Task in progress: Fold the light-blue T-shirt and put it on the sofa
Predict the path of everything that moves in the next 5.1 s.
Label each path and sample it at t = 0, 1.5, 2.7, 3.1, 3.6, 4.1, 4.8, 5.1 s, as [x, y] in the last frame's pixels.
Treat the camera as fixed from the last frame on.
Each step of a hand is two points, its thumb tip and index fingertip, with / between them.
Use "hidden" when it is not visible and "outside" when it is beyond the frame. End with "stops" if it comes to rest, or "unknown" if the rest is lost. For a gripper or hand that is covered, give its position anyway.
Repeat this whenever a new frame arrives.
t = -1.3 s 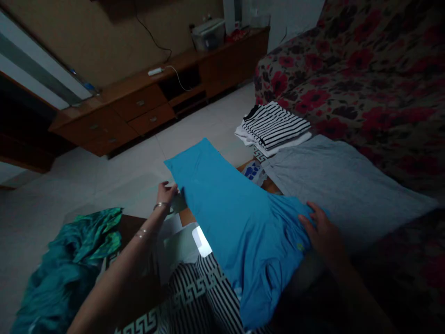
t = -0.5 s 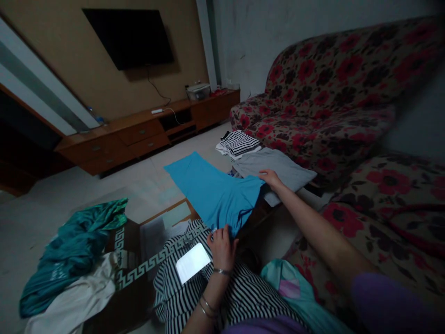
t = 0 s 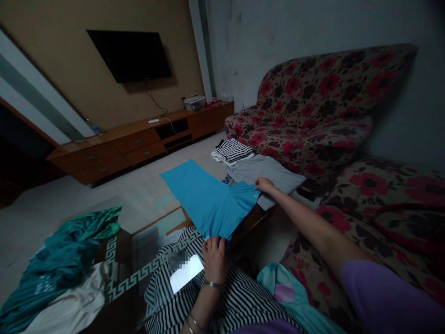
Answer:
light-blue T-shirt: [209, 198] [185, 232] [184, 232] [185, 230] [186, 230] [186, 229] [187, 234] [188, 234]
left hand: [219, 252]/[226, 241] [223, 271]/[232, 258] [227, 266]/[232, 260] [226, 267]/[231, 261] [226, 267]/[231, 262] [226, 268]/[231, 262] [139, 302]/[129, 296] [149, 299]/[139, 289]
right hand: [256, 188]/[255, 185] [222, 220]/[222, 217] [236, 208]/[232, 209] [220, 219]/[218, 217] [226, 212]/[223, 210] [226, 218]/[225, 216] [244, 235]/[247, 237] [240, 247]/[239, 249]

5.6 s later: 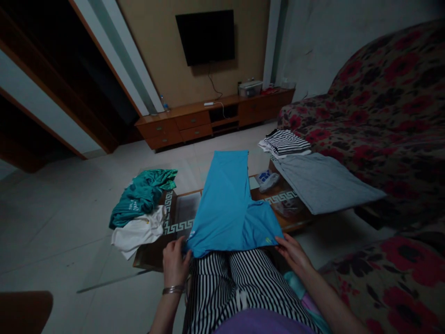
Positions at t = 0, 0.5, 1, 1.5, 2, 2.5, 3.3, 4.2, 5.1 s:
left hand: [187, 249]/[184, 238] [244, 246]/[247, 230] [247, 256]/[248, 236] [239, 259]/[245, 248] [238, 259]/[246, 247] [238, 259]/[246, 246] [217, 219]/[218, 215] [245, 248]/[248, 249] [219, 215]/[219, 214]
right hand: [275, 237]/[275, 235] [274, 242]/[274, 242] [271, 222]/[268, 219] [241, 202]/[235, 201] [253, 203]/[245, 203] [248, 195]/[249, 197] [240, 195]/[244, 197] [259, 199]/[253, 198] [237, 195]/[241, 198]

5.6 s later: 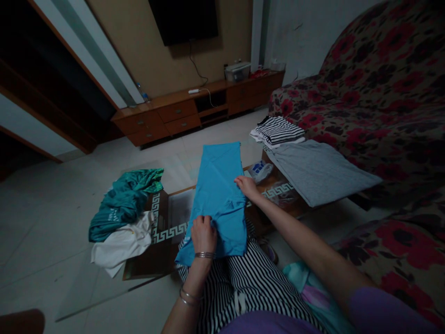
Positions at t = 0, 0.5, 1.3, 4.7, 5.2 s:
light-blue T-shirt: [218, 200] [218, 201] [217, 202] [211, 176] [212, 200]
left hand: [209, 226]/[211, 221] [211, 226]/[210, 226] [216, 229]/[216, 216] [180, 141]/[178, 138] [182, 215]/[182, 213]
right hand: [235, 181]/[234, 183] [234, 200]/[230, 200] [225, 201]/[221, 192] [233, 144]/[235, 142] [247, 214]/[241, 217]

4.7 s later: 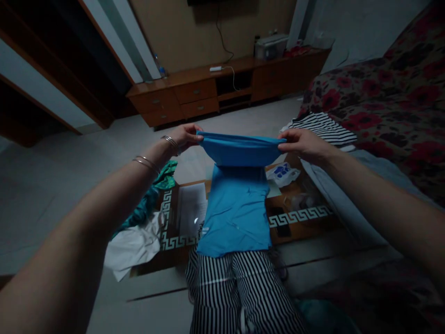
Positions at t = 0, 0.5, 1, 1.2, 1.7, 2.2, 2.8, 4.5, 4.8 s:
light-blue T-shirt: [238, 190] [237, 223] [237, 229] [239, 230] [239, 225] [239, 229] [239, 221] [232, 131] [237, 130]
left hand: [203, 138]/[201, 134] [197, 232]/[197, 230] [192, 257]/[197, 260] [204, 258]/[209, 248] [204, 249]/[209, 245] [199, 262]/[204, 261] [210, 214]/[218, 198] [201, 101]/[201, 99] [211, 141]/[215, 143]
right hand: [276, 155]/[277, 150] [282, 251]/[273, 254] [290, 273]/[276, 276] [287, 269]/[276, 271] [276, 267]/[272, 269] [284, 273]/[280, 275] [263, 207]/[257, 199] [260, 103]/[259, 96] [272, 137]/[267, 136]

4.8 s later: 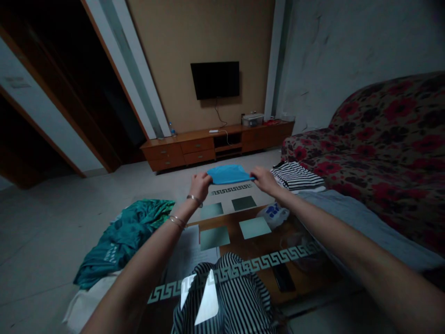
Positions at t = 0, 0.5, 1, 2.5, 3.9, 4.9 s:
light-blue T-shirt: [229, 174] [236, 223] [238, 224] [256, 194] [253, 192] [254, 190]
left hand: [209, 182]/[212, 184] [221, 258]/[224, 260] [221, 222]/[224, 214] [242, 178]/[238, 174] [242, 217]/[247, 216] [241, 217]/[245, 216]
right hand: [256, 179]/[251, 179] [273, 245]/[270, 247] [260, 211]/[258, 208] [261, 168]/[263, 165] [284, 202]/[282, 204] [229, 180]/[232, 178]

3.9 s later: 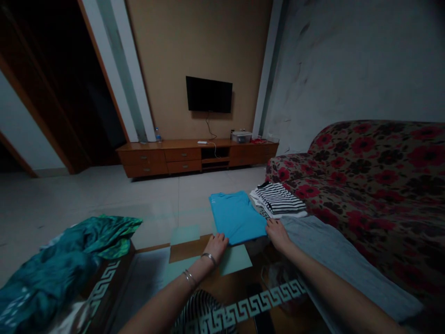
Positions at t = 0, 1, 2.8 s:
right hand: [268, 230]/[267, 232] [212, 198]/[216, 197] [242, 194]/[247, 195]

